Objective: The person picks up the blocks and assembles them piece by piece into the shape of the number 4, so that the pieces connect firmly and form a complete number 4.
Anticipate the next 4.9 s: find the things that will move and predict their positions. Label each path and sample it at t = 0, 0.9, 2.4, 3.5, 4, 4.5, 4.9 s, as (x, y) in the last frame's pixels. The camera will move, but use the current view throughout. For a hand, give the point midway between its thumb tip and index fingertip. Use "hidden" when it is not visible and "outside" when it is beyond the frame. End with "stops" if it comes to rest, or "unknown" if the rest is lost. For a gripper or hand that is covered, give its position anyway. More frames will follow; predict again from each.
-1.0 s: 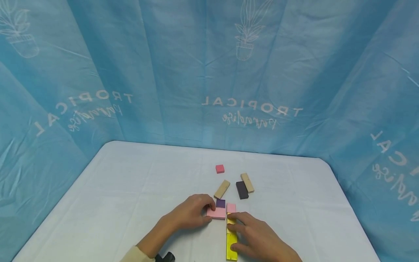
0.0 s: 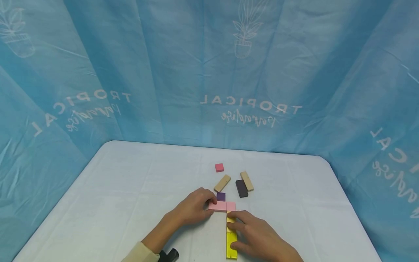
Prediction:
left hand: (211, 206) (225, 226) stops
right hand: (223, 235) (223, 236) (223, 236) (231, 220) (245, 195) (242, 197) (237, 193)

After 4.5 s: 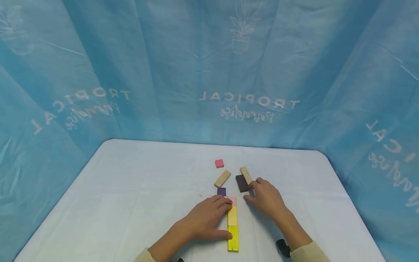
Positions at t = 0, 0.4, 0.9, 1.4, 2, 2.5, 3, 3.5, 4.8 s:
dark brown rectangular block: (242, 183) (242, 183) (241, 183) (242, 183) (243, 184) (246, 189) (247, 194) (246, 198) (245, 202)
right hand: (242, 192) (237, 188) (237, 188) (238, 185) (241, 187) (244, 190) (246, 194) (245, 199) (243, 203)

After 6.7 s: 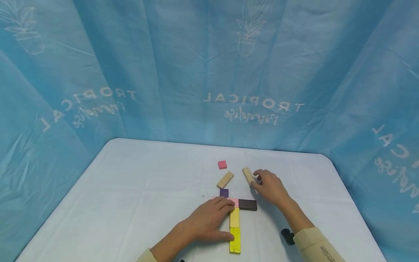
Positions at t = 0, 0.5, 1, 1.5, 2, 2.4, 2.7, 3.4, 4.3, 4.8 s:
plain wooden block: (249, 176) (249, 176) (248, 175) (248, 175) (246, 176) (243, 178) (239, 180) (235, 182) (234, 184) (233, 186)
right hand: (247, 178) (245, 176) (245, 174) (245, 175) (243, 177) (239, 179) (235, 180) (232, 182) (230, 183) (229, 183)

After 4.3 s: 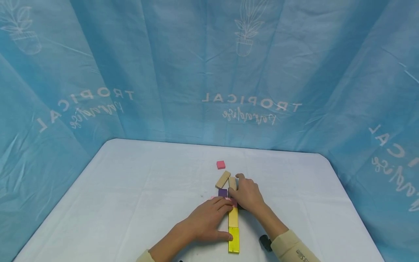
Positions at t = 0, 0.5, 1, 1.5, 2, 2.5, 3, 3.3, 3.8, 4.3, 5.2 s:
right hand: (228, 183) (227, 183) (227, 184) (228, 183) (227, 191) (228, 198) (229, 198) (228, 200) (225, 207) (224, 210) (223, 210)

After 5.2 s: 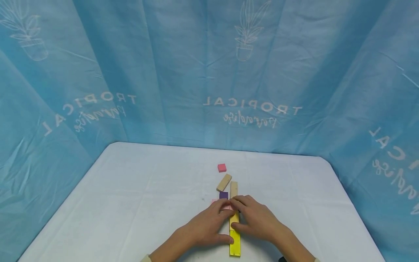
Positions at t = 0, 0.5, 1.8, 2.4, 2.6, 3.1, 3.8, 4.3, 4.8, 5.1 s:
purple square block: (223, 196) (223, 196) (223, 196) (223, 196) (225, 194) (220, 191) (211, 192) (207, 198) (207, 202) (207, 202)
left hand: (232, 225) (233, 225) (225, 209) (224, 194) (224, 193) (218, 191) (209, 194) (206, 198) (206, 203) (206, 203)

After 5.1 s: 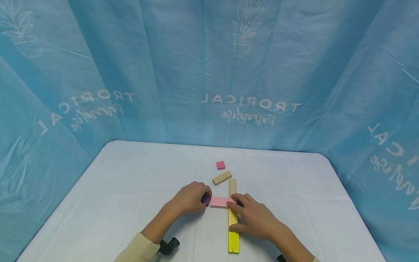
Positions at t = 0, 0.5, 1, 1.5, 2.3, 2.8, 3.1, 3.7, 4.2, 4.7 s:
plain wooden block: (222, 178) (222, 178) (222, 178) (222, 178) (225, 175) (220, 176) (218, 178) (216, 178) (214, 179) (212, 180)
left hand: (205, 201) (206, 201) (206, 189) (217, 176) (221, 175) (215, 177) (213, 179) (213, 178) (210, 179) (209, 179)

